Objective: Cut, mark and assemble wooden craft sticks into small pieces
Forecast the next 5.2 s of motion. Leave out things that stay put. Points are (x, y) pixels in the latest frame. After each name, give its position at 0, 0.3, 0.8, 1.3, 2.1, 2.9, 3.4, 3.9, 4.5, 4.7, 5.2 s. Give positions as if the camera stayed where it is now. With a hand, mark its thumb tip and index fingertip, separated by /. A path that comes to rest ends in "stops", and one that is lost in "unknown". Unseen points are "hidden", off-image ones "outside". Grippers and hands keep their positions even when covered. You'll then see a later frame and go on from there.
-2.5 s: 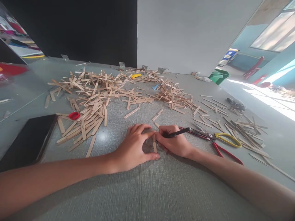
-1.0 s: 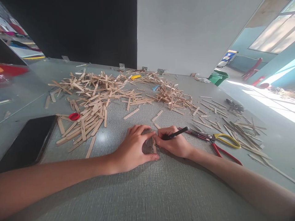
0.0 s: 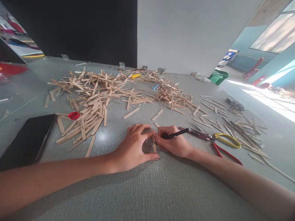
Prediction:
black pen: (177, 133) (177, 133) (175, 133) (175, 133) (182, 127) (146, 102) stops
maroon pen: (199, 136) (199, 136) (199, 136) (199, 136) (199, 136) (199, 136) (186, 131) (175, 117) (176, 119) (173, 124) (179, 132)
marked wooden craft stick: (154, 147) (154, 147) (155, 148) (155, 148) (152, 150) (156, 147) (155, 147) (155, 141) (152, 136) (152, 137) (155, 138)
left hand: (159, 158)/(157, 137) (159, 158)/(159, 137) (159, 158)/(158, 135) (159, 158)/(158, 135) (144, 135)/(153, 131) (142, 145)/(143, 150) (144, 154)/(149, 147) (157, 171)/(160, 148) (150, 159)/(153, 161) (148, 156)/(158, 145) (152, 160)/(162, 145)
right hand: (154, 136)/(162, 144) (154, 137)/(163, 144) (154, 138)/(165, 144) (154, 139)/(165, 145) (161, 122)/(167, 132) (164, 128)/(158, 127) (193, 129)/(191, 133) (176, 118)/(170, 119) (171, 115)/(172, 120) (165, 123)/(168, 130) (159, 130)/(160, 137)

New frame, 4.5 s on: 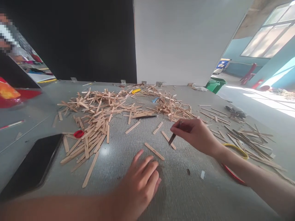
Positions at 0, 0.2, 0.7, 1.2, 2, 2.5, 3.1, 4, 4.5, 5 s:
maroon pen: (175, 133) (174, 138) (180, 146) (180, 143) (181, 144) (181, 151) (181, 151) (182, 155) stops
marked wooden craft stick: (154, 152) (155, 152) (157, 153) (158, 152) (158, 153) (158, 155) stops
left hand: (153, 177)/(157, 179) (152, 174)/(161, 161) (156, 178)/(165, 161) (157, 179)/(168, 160) (154, 178)/(170, 157) (156, 178)/(161, 162) (155, 177)/(159, 162) (156, 176)/(160, 160) (156, 176)/(160, 160) (155, 177)/(161, 163)
right hand: (170, 130)/(172, 134) (166, 137)/(170, 144) (160, 145)/(163, 152) (161, 145)/(165, 151) (162, 144)/(165, 151) (160, 150)/(165, 157) (159, 148)/(166, 156) (160, 150)/(167, 158) stops

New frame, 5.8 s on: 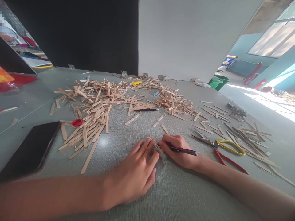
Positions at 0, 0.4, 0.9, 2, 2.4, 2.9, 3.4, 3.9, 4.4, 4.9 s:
right hand: (159, 144)/(170, 151) (159, 145)/(171, 151) (161, 143)/(172, 151) (159, 143)/(165, 149) (159, 141)/(167, 149) (159, 142)/(165, 149) (158, 143)/(162, 149) (158, 141)/(168, 150) (159, 145)/(170, 152) (160, 146)/(171, 154)

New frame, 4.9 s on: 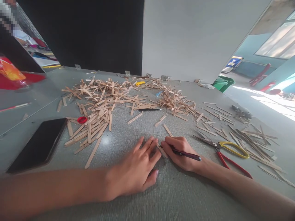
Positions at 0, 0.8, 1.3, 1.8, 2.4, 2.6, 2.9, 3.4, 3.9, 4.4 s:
maroon pen: (183, 153) (186, 151) (184, 149) (184, 149) (183, 148) (184, 150) (185, 151) (187, 151) (186, 148) (187, 147)
left hand: (159, 171)/(160, 152) (154, 169)/(162, 158) (155, 171)/(165, 156) (156, 172)/(165, 156) (157, 172)/(165, 157) (162, 178)/(164, 158) (162, 181)/(165, 158) (159, 190)/(165, 157) (160, 191)/(169, 156) (160, 191)/(169, 156)

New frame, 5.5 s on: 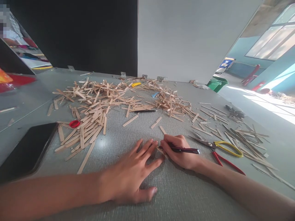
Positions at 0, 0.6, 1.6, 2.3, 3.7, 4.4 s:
maroon pen: (182, 150) (182, 153) (183, 157) stops
left hand: (157, 196)/(166, 159) (157, 197)/(165, 161) (155, 196)/(166, 159) (153, 195)/(160, 162) (156, 195)/(161, 160) (155, 194)/(162, 160)

